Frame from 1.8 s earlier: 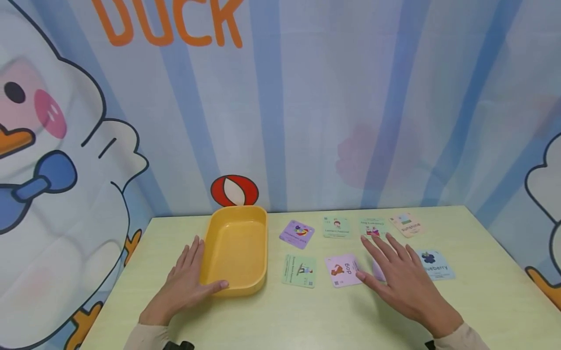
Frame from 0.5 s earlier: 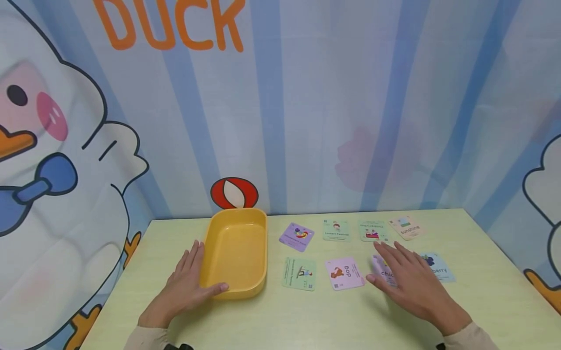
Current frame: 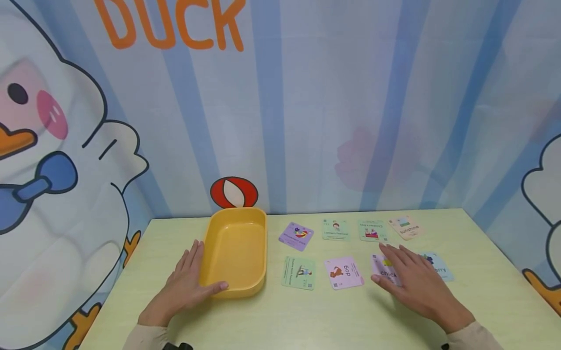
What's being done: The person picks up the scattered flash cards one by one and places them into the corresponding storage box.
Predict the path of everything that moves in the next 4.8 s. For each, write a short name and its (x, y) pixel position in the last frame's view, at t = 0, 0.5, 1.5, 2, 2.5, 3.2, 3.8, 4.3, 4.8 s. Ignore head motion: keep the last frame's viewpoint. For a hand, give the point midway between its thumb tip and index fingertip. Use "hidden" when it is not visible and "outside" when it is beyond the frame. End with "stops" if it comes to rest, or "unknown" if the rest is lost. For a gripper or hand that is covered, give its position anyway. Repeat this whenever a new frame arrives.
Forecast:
right hand: (368, 254) (376, 254) (396, 253) (408, 255) (417, 256) stops

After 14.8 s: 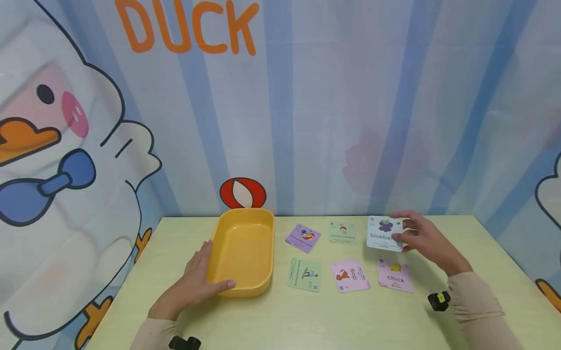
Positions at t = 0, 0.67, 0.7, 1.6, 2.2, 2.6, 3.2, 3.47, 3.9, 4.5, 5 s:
light blue blueberry flash card: (386, 233) (366, 232) (364, 232) (333, 232) (318, 235) (309, 236) (292, 241) (286, 243) (278, 239) (266, 243) (258, 248)
right hand: (381, 222) (362, 220) (361, 220) (333, 221) (319, 224) (311, 224) (295, 229) (290, 230) (285, 228) (274, 232) (266, 236)

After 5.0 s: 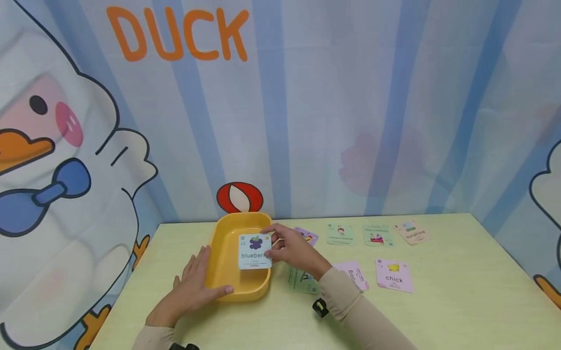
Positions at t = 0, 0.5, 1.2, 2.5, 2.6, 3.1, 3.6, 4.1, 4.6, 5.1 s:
light blue blueberry flash card: (255, 252) (251, 252) (242, 252) (235, 257) (235, 257) (235, 258) (234, 257) (234, 257) (235, 260) (236, 261)
right hand: (263, 239) (259, 239) (251, 239) (246, 241) (246, 242) (247, 241) (247, 242) (246, 244) stops

